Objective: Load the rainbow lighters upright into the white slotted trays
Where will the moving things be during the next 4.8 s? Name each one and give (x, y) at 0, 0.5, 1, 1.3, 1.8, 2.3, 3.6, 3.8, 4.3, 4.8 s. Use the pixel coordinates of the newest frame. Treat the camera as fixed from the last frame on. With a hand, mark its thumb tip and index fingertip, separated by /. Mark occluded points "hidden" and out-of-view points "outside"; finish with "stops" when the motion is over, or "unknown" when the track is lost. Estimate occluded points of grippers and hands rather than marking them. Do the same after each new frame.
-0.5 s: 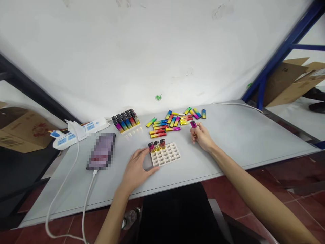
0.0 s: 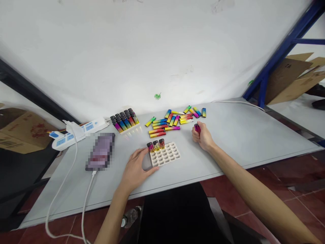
magenta and yellow lighter: (197, 129) (198, 128) (193, 129) (177, 136) (168, 141) stops
blue and yellow lighter: (197, 112) (197, 112) (197, 112) (197, 112) (197, 112) (197, 112) (196, 136) (193, 138) (183, 135) (185, 131)
magenta and yellow lighter: (194, 113) (194, 113) (194, 113) (194, 113) (194, 113) (194, 113) (192, 130) stops
blue and yellow lighter: (204, 113) (204, 113) (204, 113) (204, 113) (204, 113) (204, 113) (203, 124) stops
right hand: (196, 121)/(200, 133) (197, 119)/(199, 133) (193, 122)/(190, 132) (178, 133)/(177, 132) (168, 139)/(171, 135) (180, 125)/(176, 126) (196, 140)/(195, 132) (194, 143)/(194, 135) (185, 137)/(183, 137) (187, 123)/(183, 134)

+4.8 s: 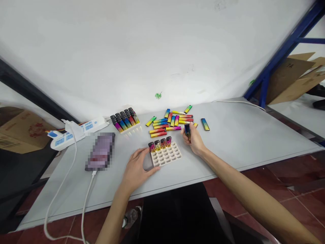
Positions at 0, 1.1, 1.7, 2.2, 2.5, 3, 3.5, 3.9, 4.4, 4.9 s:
blue and yellow lighter: (187, 131) (189, 132) (176, 138) (175, 139) stops
magenta and yellow lighter: (196, 125) (196, 125) (196, 125) (196, 125) (196, 125) (196, 125) (196, 125) (191, 131) (189, 128) (197, 132)
right hand: (189, 123)/(185, 133) (190, 123)/(187, 137) (175, 138)/(176, 135) (174, 140)/(176, 137) (174, 140)/(174, 136) (174, 141)/(173, 134) (179, 136)/(176, 137) (187, 134)/(192, 128) (189, 128)/(187, 133) (198, 122)/(199, 136)

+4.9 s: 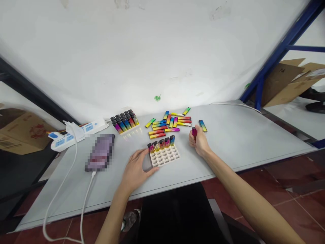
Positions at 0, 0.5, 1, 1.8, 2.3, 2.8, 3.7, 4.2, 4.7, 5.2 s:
magenta and yellow lighter: (194, 132) (195, 131) (195, 133) (153, 151) stops
blue and yellow lighter: (203, 126) (203, 126) (203, 126) (203, 126) (203, 126) (203, 122) (198, 125) (197, 126) (195, 125) (170, 146)
right hand: (195, 124)/(196, 137) (196, 123)/(196, 137) (198, 124)/(191, 135) (154, 157)/(152, 152) (160, 150)/(165, 152) (203, 124)/(204, 125) (198, 119)/(198, 129) (197, 119)/(197, 130) (199, 119)/(189, 128) (169, 150)/(168, 144)

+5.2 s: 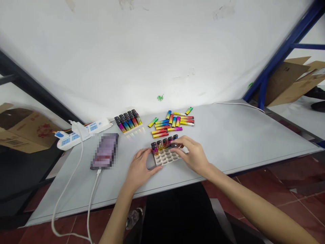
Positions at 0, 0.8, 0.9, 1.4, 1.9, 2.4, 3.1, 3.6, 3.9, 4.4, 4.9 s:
blue and yellow lighter: (174, 145) (160, 147) stops
green and yellow lighter: (189, 110) (189, 110) (189, 110) (198, 113) (185, 124) (192, 127) (193, 129) (191, 127) (185, 131) (167, 145) (166, 146)
right hand: (172, 149)/(171, 144) (174, 131)/(179, 136) (184, 118)/(184, 120) (199, 116)/(202, 115) (185, 126)/(185, 122) (192, 120)/(189, 130) (192, 120)/(194, 133) (194, 119)/(187, 130) (185, 133)/(185, 133) (167, 150)/(166, 145) (170, 147)/(170, 147)

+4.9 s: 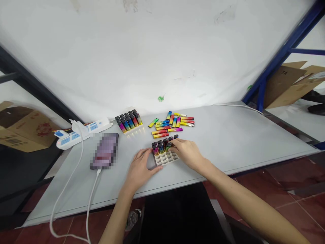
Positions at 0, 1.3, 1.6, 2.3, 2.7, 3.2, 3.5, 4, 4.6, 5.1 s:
magenta and yellow lighter: (175, 129) (192, 125) (196, 127) (193, 127) (195, 128) (193, 129) (189, 128) (180, 141) (172, 143) (172, 144)
right hand: (171, 147)/(171, 147) (192, 119)/(190, 125) (196, 119)/(196, 130) (195, 118)/(191, 130) (194, 121)/(194, 132) (193, 122)/(194, 133) (191, 121)/(186, 128) (180, 143)/(181, 139) (173, 145)/(175, 146) (191, 128)/(193, 125)

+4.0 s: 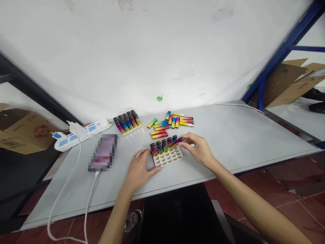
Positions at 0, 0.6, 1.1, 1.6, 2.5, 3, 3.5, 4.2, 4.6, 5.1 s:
magenta and yellow lighter: (178, 142) (171, 144) stops
gold and yellow lighter: (186, 124) (186, 124) (189, 124) (194, 121) (197, 128) (197, 127) (197, 126) (196, 126) (190, 130) (179, 142)
right hand: (179, 143)/(179, 140) (171, 146)/(174, 146) (190, 128)/(193, 124) (191, 120)/(192, 123) (200, 116)/(194, 128) (197, 120)/(196, 130) (196, 121)/(197, 130) (195, 120)/(194, 130) (189, 123)/(187, 130) (181, 141)/(182, 139)

